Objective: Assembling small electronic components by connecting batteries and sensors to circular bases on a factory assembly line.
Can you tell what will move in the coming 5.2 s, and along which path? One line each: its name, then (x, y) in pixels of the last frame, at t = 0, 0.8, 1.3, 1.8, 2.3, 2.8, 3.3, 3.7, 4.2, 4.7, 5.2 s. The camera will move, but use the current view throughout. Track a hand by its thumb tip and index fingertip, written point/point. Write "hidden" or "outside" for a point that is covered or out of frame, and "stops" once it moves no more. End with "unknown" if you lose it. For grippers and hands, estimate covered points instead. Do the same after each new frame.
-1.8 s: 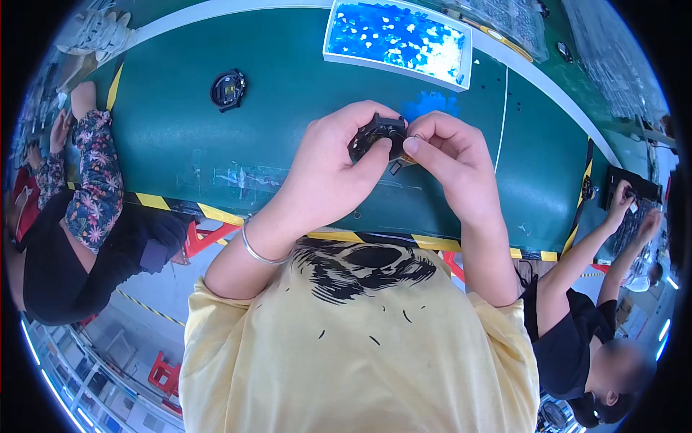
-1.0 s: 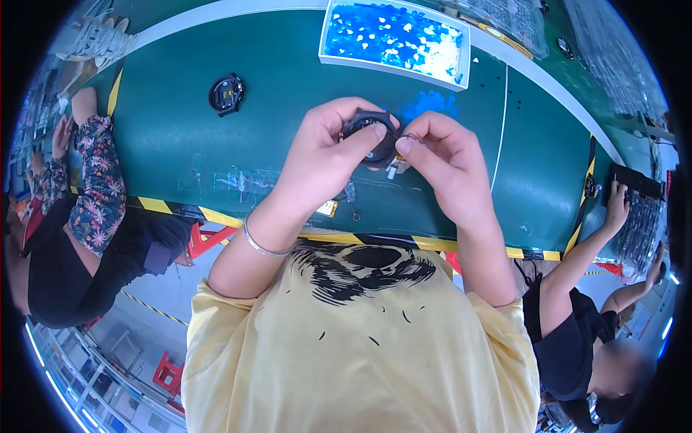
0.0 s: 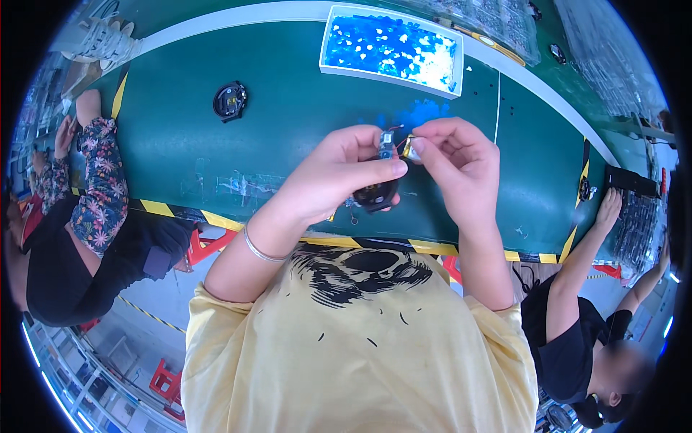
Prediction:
round black watch case: (375, 188) (367, 175) (345, 163) (382, 164) (379, 159) (382, 158) (374, 149) (363, 158) (439, 147) (545, 193) (545, 193)
small circuit board with battery: (400, 146) (368, 125) (340, 113) (383, 115) (407, 126) (409, 123) (399, 120) (381, 120) (472, 143) (557, 181) (557, 181)
small circuit board with battery: (342, 209) (342, 209) (342, 209) (342, 209) (342, 209) (342, 209) (342, 209) (342, 209) (342, 209) (350, 204) (366, 181)
left hand: (399, 162)/(404, 157) (385, 150)/(388, 140) (357, 128)/(360, 127) (381, 154)/(393, 130) (383, 152)/(395, 130) (385, 153)/(398, 130) (383, 157)/(392, 131) (366, 137)/(374, 128) (352, 154)/(361, 134) (343, 191)/(352, 182) (358, 191)/(362, 181)
right hand: (413, 147)/(417, 130) (409, 155)/(410, 148) (435, 154)/(431, 144) (417, 151)/(421, 140) (404, 155)/(407, 146) (404, 151)/(410, 143) (398, 146)/(401, 140) (397, 137)/(407, 116) (483, 148)/(483, 141) (463, 165)/(463, 150) (375, 181)/(373, 174)

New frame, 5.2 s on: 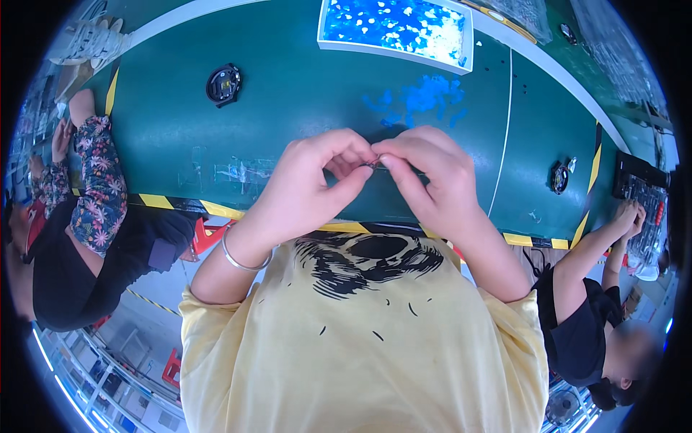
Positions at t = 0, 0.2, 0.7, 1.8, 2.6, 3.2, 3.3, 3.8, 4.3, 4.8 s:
round black watch case: (224, 84) (224, 84) (224, 84) (224, 84) (272, 93) (376, 110) (381, 112) (376, 118) (362, 116) (370, 129)
small circuit board with battery: (374, 163) (395, 166) (397, 148) (395, 127) (412, 133) (421, 125) (425, 126) (421, 122) (410, 120) (417, 124)
left hand: (366, 174)/(370, 163) (394, 161)/(401, 155) (392, 148)/(396, 149) (282, 93)/(272, 81) (274, 97)/(252, 92) (379, 107)/(391, 85) (384, 113)/(397, 88) (383, 123)/(395, 96) (379, 106)/(388, 100) (378, 114)/(395, 108)
right hand: (384, 163)/(381, 155) (396, 142)/(393, 131) (410, 139)/(412, 131) (401, 134)/(404, 122) (409, 139)/(415, 128) (417, 133)/(426, 120) (417, 132)/(425, 116) (407, 128)/(415, 115) (399, 126)/(409, 116) (434, 130)/(429, 112)

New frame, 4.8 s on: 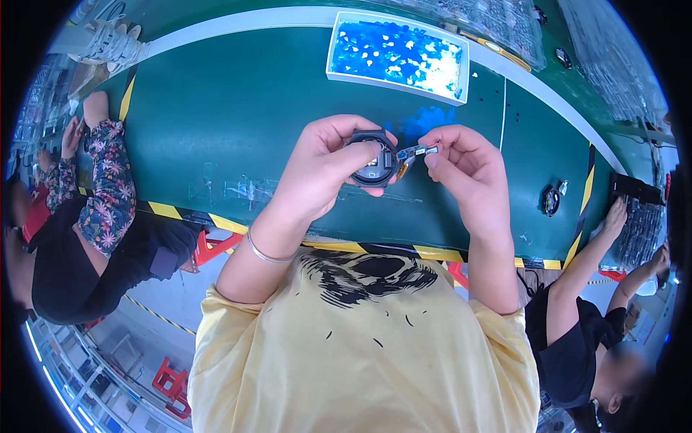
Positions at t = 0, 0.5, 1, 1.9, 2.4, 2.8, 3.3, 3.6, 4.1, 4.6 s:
round black watch case: (370, 158) (381, 188) (377, 176) (371, 178) (344, 175) (369, 181) (390, 173) (398, 173) (386, 172) (380, 179)
small circuit board with battery: (412, 155) (411, 153) (377, 131) (368, 132) (341, 129) (371, 133) (417, 142) (417, 139) (405, 144) (407, 162)
left hand: (377, 145)/(392, 139) (406, 187)/(398, 170) (386, 147)/(393, 145) (380, 149)/(383, 145) (355, 146)/(355, 146) (378, 143)/(379, 149) (384, 164)/(399, 143) (389, 165)/(404, 143) (383, 176)/(390, 148) (396, 167)/(400, 167)
right hand: (427, 160)/(423, 143) (429, 152)/(423, 136) (414, 165)/(413, 150) (403, 165)/(403, 157) (418, 152)/(409, 143) (392, 169)/(394, 156) (401, 172)/(406, 162) (404, 165)/(407, 158) (392, 168)/(393, 163) (402, 169)/(405, 152)

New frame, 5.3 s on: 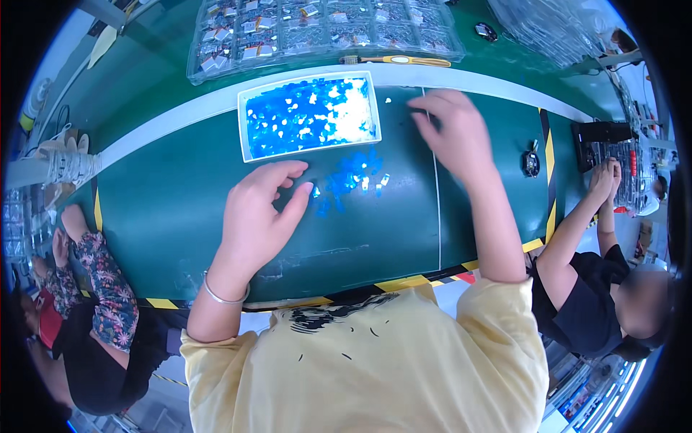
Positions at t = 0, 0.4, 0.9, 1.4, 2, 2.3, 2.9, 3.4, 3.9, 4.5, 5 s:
bunch of circuit boards with batteries: hidden hidden hidden hidden hidden hidden outside outside (301, 243) stops
bunch of circuit boards with batteries: (216, 61) (216, 61) (216, 61) (216, 61) (216, 61) (216, 61) (216, 61) (216, 61) (216, 61) (223, 50) (223, 36)
bunch of circuit boards with batteries: (257, 50) (257, 50) (257, 50) (257, 50) (257, 50) (257, 50) (257, 50) (257, 50) (257, 50) (266, 38) (269, 22)
tiny white scrap: (388, 100) (367, 95) (340, 89) hidden hidden hidden hidden hidden hidden hidden hidden
left hand: (302, 188)/(301, 167) (275, 189)/(277, 174) (267, 180)/(268, 170) (240, 159)/(242, 147) (199, 45)/(192, 42) (205, 43)/(197, 40) (206, 40)/(198, 37) (203, 42)/(196, 38) (188, 43)/(188, 34) (225, 60)/(222, 26) (226, 41)/(221, 31)
right hand: (423, 115)/(420, 105) (397, 105)/(394, 102) (369, 89)/(356, 85) (394, 29)/(389, 17) outside outside outside outside (278, 226)/(268, 194) (259, 57)/(255, 16) (267, 22)/(254, 15)

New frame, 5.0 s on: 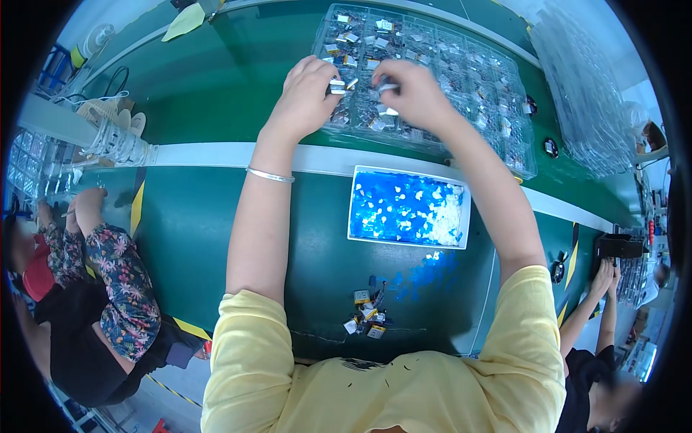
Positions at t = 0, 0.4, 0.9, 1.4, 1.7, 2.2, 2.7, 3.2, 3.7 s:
white box of blue and white scraps: (409, 208) (409, 208) (409, 208) (409, 208) (409, 208) (409, 208) (409, 208) (404, 186) (360, 318)
pile of blue film scraps: (424, 273) (424, 273) (424, 273) (424, 273) (424, 273) (424, 273) (437, 277) (435, 265) hidden
bunch of circuit boards with batteries: (367, 312) (367, 312) (367, 312) (362, 315) (376, 306) (317, 313) (321, 321) stops
bunch of circuit boards with batteries: (339, 87) (309, 63) (307, 84) (351, 279) (344, 270) (301, 267) (304, 276) stops
bunch of circuit boards with batteries: (387, 91) (416, 108) (441, 92) (371, 297) (371, 291) (318, 290) stops
left hand: (337, 91)/(335, 77) (321, 61)/(320, 64) (304, 70)/(314, 66) (347, 323)/(369, 292) (377, 333)/(400, 312) (325, 324)/(332, 308) (294, 278)/(288, 253) (345, 149)/(339, 142) (248, 289)/(254, 276)
right hand: (385, 91)/(376, 78) (404, 108)/(408, 90) (425, 90)/(423, 83) (368, 330)/(369, 299) (441, 295)/(463, 258) (362, 333)/(363, 285) (426, 314)/(452, 262) (426, 298)/(454, 247) (407, 314)/(410, 265)

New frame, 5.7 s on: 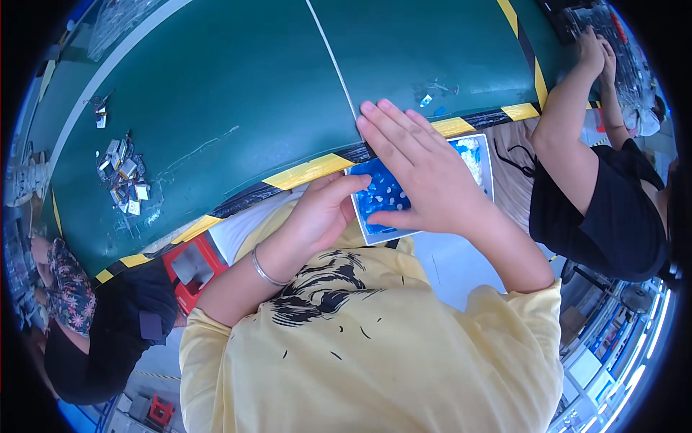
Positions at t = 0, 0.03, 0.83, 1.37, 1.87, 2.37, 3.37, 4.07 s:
pile of blue film scraps: hidden hidden (392, 137) (400, 124) hidden hidden hidden hidden
right hand: (374, 209)/(361, 116) (378, 212)/(364, 122) (398, 169)/(389, 121) (424, 198)/(401, 170) (408, 171)/(393, 130) (397, 184)/(380, 144) (419, 193)/(407, 191) (409, 204)/(403, 199)

